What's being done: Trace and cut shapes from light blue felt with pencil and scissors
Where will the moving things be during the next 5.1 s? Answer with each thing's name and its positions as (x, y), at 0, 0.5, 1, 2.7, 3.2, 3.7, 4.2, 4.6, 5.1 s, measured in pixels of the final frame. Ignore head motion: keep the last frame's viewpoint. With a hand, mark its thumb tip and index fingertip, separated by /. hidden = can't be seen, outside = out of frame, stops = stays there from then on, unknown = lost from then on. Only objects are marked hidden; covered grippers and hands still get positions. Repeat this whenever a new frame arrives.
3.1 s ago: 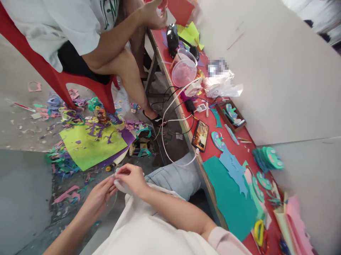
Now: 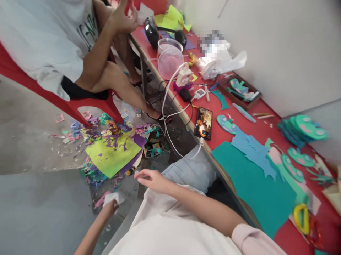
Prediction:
black smartphone: (204, 123) (204, 123) (204, 123) (198, 104) (200, 115) (210, 118) (212, 119) (215, 117) (208, 113)
left hand: (121, 203)/(121, 200) (124, 190)/(128, 187) (138, 175)/(142, 173) (188, 102)/(201, 88) (189, 110)/(204, 101) (211, 109)/(218, 119) (209, 132)/(204, 112) (202, 126)/(208, 109) (196, 121)/(201, 104)
right hand: (138, 179)/(134, 177) (217, 121)/(211, 119) (228, 138)/(218, 143) unknown

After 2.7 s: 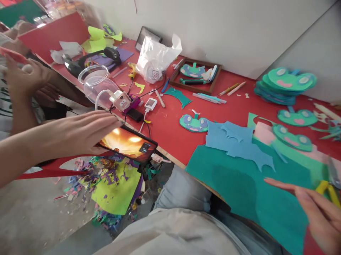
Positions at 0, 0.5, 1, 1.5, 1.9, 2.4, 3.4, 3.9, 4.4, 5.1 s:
black smartphone: (127, 143) (150, 140) (165, 136) (169, 134) (169, 132) (161, 129) (148, 124) (148, 122) (146, 122) (147, 124)
left hand: (110, 150)/(121, 124) (135, 142)/(148, 123) (160, 126)/(175, 132) (172, 151)/(155, 132) (162, 148)/(156, 129) (153, 145)/(148, 126) (141, 138)/(134, 120) (143, 136)/(135, 118) (140, 140)/(130, 124) (142, 137)/(124, 121)

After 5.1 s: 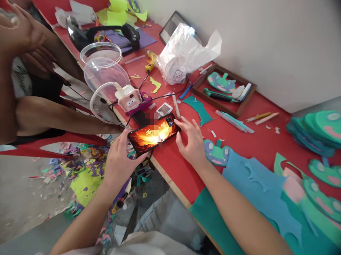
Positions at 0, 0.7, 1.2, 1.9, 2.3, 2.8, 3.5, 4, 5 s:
left hand: (145, 151)/(128, 128) (145, 153)/(130, 130) (139, 159)/(129, 143) (175, 204)/(182, 192) (180, 198)/(192, 189) (180, 200)/(191, 190) stops
right hand: (180, 135)/(176, 123) (184, 133)/(180, 129) (184, 133)/(179, 130) (182, 133)/(178, 120) (177, 135)/(177, 117) (182, 132)/(179, 120) stops

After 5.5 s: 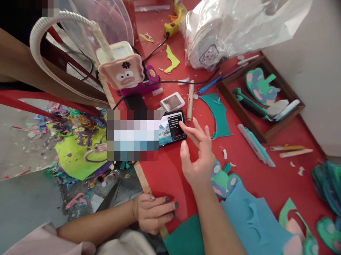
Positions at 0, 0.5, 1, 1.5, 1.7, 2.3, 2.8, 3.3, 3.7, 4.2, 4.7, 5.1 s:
light blue felt piece: (258, 222) (258, 222) (258, 222) (258, 222) (258, 222) (258, 222) (255, 228) (278, 244) outside outside outside outside
felt frog face with blue patches: (224, 180) (224, 180) (224, 180) (224, 180) (224, 180) (224, 180) (224, 180) (224, 180) (224, 180) (233, 184) (212, 163) (317, 247)
left hand: (155, 231)/(170, 216) (155, 231)/(170, 217) (156, 230)/(171, 216) (157, 219)/(165, 220) (154, 210)/(166, 210) outside outside/(277, 249) outside outside (251, 215)/(254, 205) (219, 171)/(220, 156) outside
right hand: (185, 146)/(185, 131) (189, 145)/(186, 135) (194, 145)/(193, 134) (192, 143)/(191, 130) (188, 142)/(189, 126) outside outside outside outside outside outside outside

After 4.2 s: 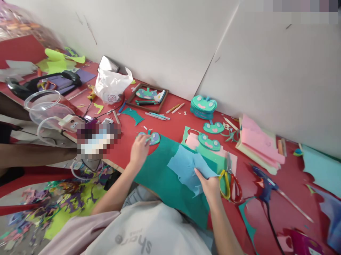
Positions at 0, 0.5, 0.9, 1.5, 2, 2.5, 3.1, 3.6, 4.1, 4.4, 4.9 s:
felt frog face with blue patches: (151, 138) (148, 139) (182, 136) (197, 148) (196, 148) hidden hidden hidden hidden hidden hidden
green felt frog face with wide mouth: (209, 142) (209, 142) (209, 142) (209, 141) (225, 135) (198, 148) (196, 149) (197, 146) hidden hidden hidden
green felt frog face with heart mouth: (214, 127) (214, 127) (214, 127) (214, 127) (214, 127) (214, 127) (211, 127) (221, 121) (199, 146) (201, 146) (213, 143)
left hand: (151, 142)/(154, 139) (143, 138)/(139, 132) (174, 135)/(172, 128) (192, 145)/(193, 141) (191, 144)/(196, 141) (192, 139)/(193, 140) (191, 141)/(194, 140) (191, 139)/(194, 138) (190, 137)/(193, 136) (196, 138)/(195, 138) (194, 137)/(195, 137)
right hand: (195, 169)/(199, 165) (198, 169)/(199, 168) (199, 170)/(204, 163) (216, 146)/(220, 145) (230, 140)/(232, 146) (207, 147)/(208, 150) (213, 128)/(220, 117) (230, 120)/(232, 120) (210, 147)/(211, 141) (211, 147)/(214, 147) (223, 147)/(224, 147)

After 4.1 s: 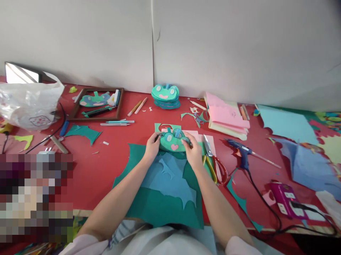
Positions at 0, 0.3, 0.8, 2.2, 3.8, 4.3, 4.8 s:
green felt frog face with heart mouth: (174, 142) (176, 142) (186, 135) (165, 115) (166, 117) stops
left hand: (162, 136)/(165, 134) (167, 135)/(167, 136) (165, 135)/(167, 135) (165, 134)/(165, 144) (191, 165)/(192, 164) unknown
right hand: (183, 141)/(183, 133) (185, 141)/(188, 139) (196, 137)/(197, 135) (173, 112)/(174, 111) unknown

